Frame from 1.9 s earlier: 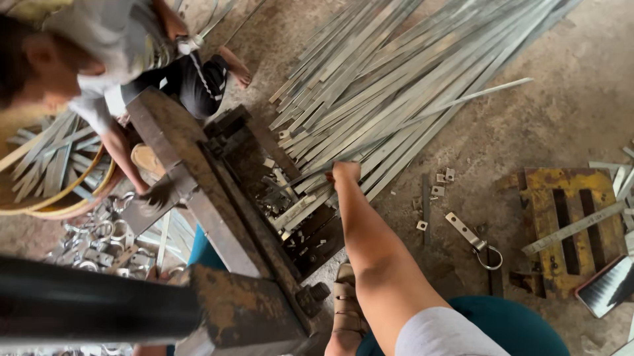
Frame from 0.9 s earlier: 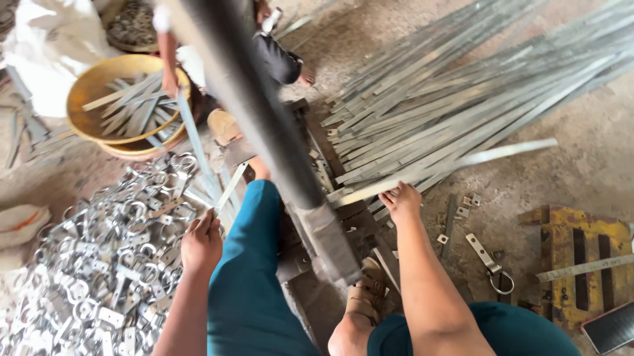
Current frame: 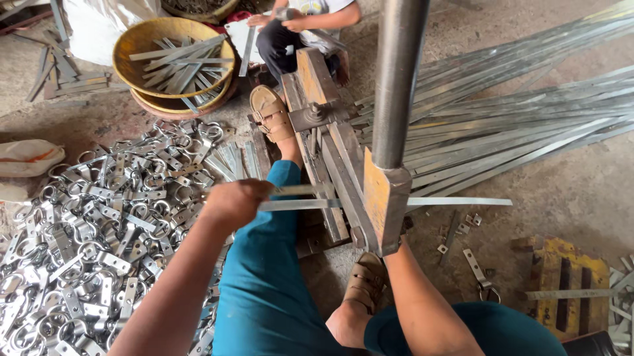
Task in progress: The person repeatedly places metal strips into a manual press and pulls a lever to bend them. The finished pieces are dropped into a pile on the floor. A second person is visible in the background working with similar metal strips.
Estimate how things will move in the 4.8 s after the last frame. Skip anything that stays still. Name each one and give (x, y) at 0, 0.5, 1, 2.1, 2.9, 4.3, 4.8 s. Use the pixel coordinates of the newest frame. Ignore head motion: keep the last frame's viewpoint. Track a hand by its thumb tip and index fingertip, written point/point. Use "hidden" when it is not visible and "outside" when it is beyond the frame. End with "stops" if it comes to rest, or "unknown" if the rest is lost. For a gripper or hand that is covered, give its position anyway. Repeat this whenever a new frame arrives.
steel press lever with yellow base: (398, 89) (398, 89) (398, 89) (584, 283) outside (365, 56) (362, 58)
short flat metal template strip: (292, 190) (308, 206) (292, 188) (287, 171) (250, 189) hidden hidden
medium-length flat metal strip: (411, 202) (382, 205) (382, 173) (389, 156) (425, 177) stops
left hand: (259, 194)/(273, 185) (278, 213)/(283, 204) (265, 197)/(272, 190) (268, 178)/(269, 172) (241, 208)/(244, 200) (431, 111)/(413, 107) (431, 112)/(419, 103)
right hand: (388, 181)/(381, 184) (384, 189)/(375, 192) (377, 167)/(363, 172) (430, 262)/(448, 255) (446, 336)/(459, 336) (399, 230)/(399, 212) (401, 226)/(395, 223)

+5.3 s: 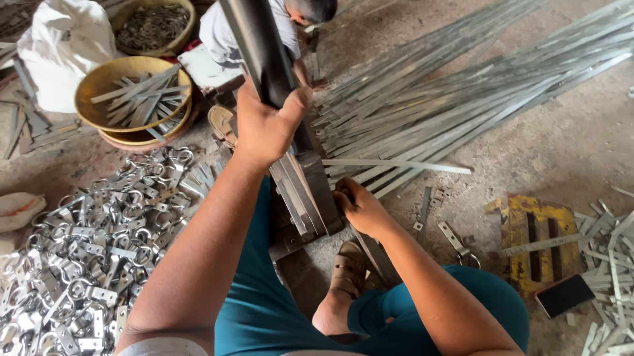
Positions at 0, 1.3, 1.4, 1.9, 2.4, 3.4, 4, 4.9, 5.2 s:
steel press lever with yellow base: (266, 64) (237, 43) stops
short flat metal template strip: hidden (211, 202) (209, 205) (205, 212) (204, 214) (208, 212) (219, 194) (187, 184) (248, 208)
medium-length flat metal strip: (394, 163) (394, 163) (394, 163) (394, 163) (394, 163) (376, 156) (384, 164) (284, 190) (284, 194)
left hand: (306, 91)/(299, 85) (205, 222)/(200, 215) (206, 220)/(200, 214) (204, 221)/(198, 216) (201, 228)/(195, 220) (207, 222)/(200, 215) (208, 218)/(201, 212) (184, 213)/(178, 206) (218, 227)/(222, 216)
right hand: (336, 194)/(336, 195) (316, 124)/(314, 119) (296, 114)/(294, 103) (276, 100)/(282, 100) (342, 132)/(343, 135) (372, 150)/(395, 162) (382, 161)/(393, 166) (330, 159)/(327, 151) (322, 157)/(317, 150)

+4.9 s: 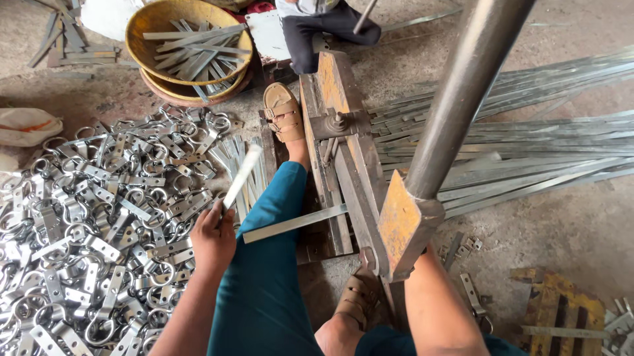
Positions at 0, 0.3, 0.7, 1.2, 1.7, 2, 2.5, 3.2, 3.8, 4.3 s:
steel press lever with yellow base: (466, 99) (466, 99) (466, 99) (466, 99) (479, 112) (465, 104) (601, 271) outside (492, 122) (437, 122)
short flat metal template strip: (241, 178) (298, 223) (314, 218) (301, 194) (298, 173) (297, 173) (293, 177) (233, 160) (227, 158) (255, 173)
medium-length flat metal strip: (337, 211) (340, 219) (338, 215) (329, 190) (315, 170) (312, 171) (304, 184) hidden hidden (467, 288)
left hand: (230, 210)/(225, 199) (262, 235)/(267, 223) (283, 229)/(288, 217) (278, 201)/(275, 195) (279, 176)/(280, 174) (279, 176)/(279, 174) (275, 182)/(274, 177) (236, 186)/(230, 187) (226, 186)/(225, 181) (243, 209)/(244, 193)
right hand: (399, 195)/(398, 184) (396, 193)/(391, 182) (388, 192)/(379, 181) (389, 191)/(375, 183) (464, 145)/(438, 132) (413, 152)/(424, 128) (448, 271)/(478, 257) (474, 307)/(484, 301) (410, 169)/(430, 167) (461, 172)/(450, 136)

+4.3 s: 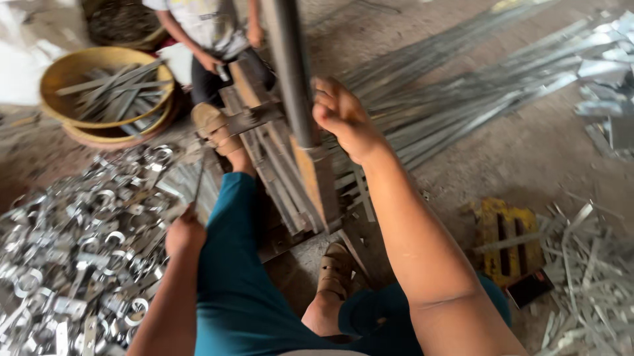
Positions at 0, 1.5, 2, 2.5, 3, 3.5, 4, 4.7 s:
steel press lever with yellow base: (292, 74) (295, 89) (295, 89) (295, 89) (295, 89) (304, 75) (415, 219) (421, 267)
short flat metal template strip: (198, 180) (323, 266) (317, 278) (276, 259) (231, 181) (231, 173) (228, 176) (227, 184)
medium-length flat metal strip: (365, 196) (374, 266) (358, 292) (316, 263) (236, 172) (231, 163) (229, 171) (213, 183)
left hand: (196, 215)/(194, 202) (263, 276)/(279, 266) (267, 293)/(278, 279) (232, 270)/(241, 263) (206, 194)/(207, 190) (207, 184)/(209, 180) (206, 189)/(206, 183) (204, 204)/(205, 195)
right hand: (323, 107)/(318, 87) (423, 250)/(425, 254) (384, 266)/(386, 262) (370, 225)/(368, 219) (320, 130)/(331, 94) (282, 118)/(290, 101) (345, 221)/(352, 209) (361, 251)/(362, 243)

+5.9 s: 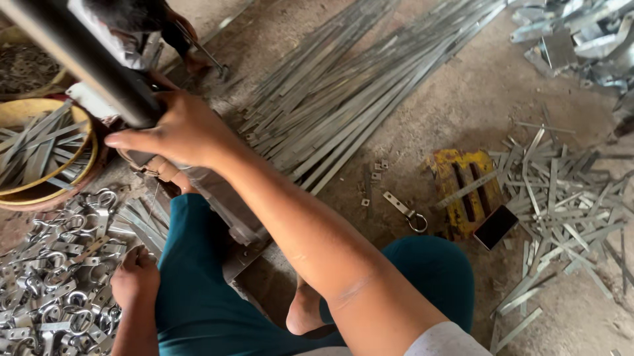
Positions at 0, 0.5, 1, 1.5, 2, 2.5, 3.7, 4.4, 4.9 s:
steel press lever with yellow base: (89, 69) (145, 176) (145, 176) (145, 176) (145, 176) (145, 176) (145, 176) (145, 176) (183, 58)
short flat metal template strip: hidden hidden hidden hidden hidden (113, 206) (185, 214) (173, 195) (174, 193)
long flat metal strip: hidden (360, 111) (348, 116) (350, 113) (341, 109) (331, 106) (307, 110) (299, 100) (319, 81)
left hand: (143, 251)/(142, 247) (133, 252)/(129, 257) (143, 258)/(136, 260) (145, 259)/(137, 260) (147, 251)/(137, 252) (123, 241)/(116, 234) (158, 239)/(160, 229) (153, 213)/(155, 206) (153, 213)/(155, 205)
right hand: (107, 143)/(130, 100) (316, 135)/(315, 137) (305, 151)/(316, 154) (309, 149)/(320, 155) (293, 144)/(295, 149) (274, 162)/(264, 162) (249, 165)/(239, 166) (230, 133)/(218, 137) (144, 132)/(148, 111)

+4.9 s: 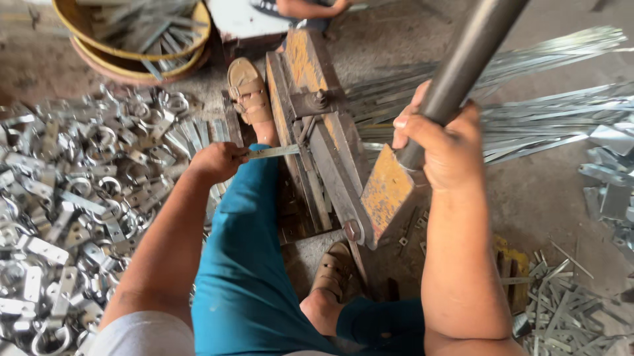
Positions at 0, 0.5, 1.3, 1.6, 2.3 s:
steel press lever with yellow base: (461, 69) (577, 318) (498, 79) (415, 59) (319, 86)
short flat metal template strip: (272, 151) (272, 164) (249, 160) (240, 158) (233, 140)
long flat metal strip: (475, 133) (496, 152) stops
left hand: (245, 159)/(248, 152) (245, 173)/(247, 165) (209, 168)/(210, 164) (224, 183)/(225, 176) (218, 172)/(215, 161)
right hand: (401, 120)/(417, 103) (459, 277)/(475, 271) (425, 144)/(440, 145) (397, 102)/(407, 106) (397, 166)/(394, 175)

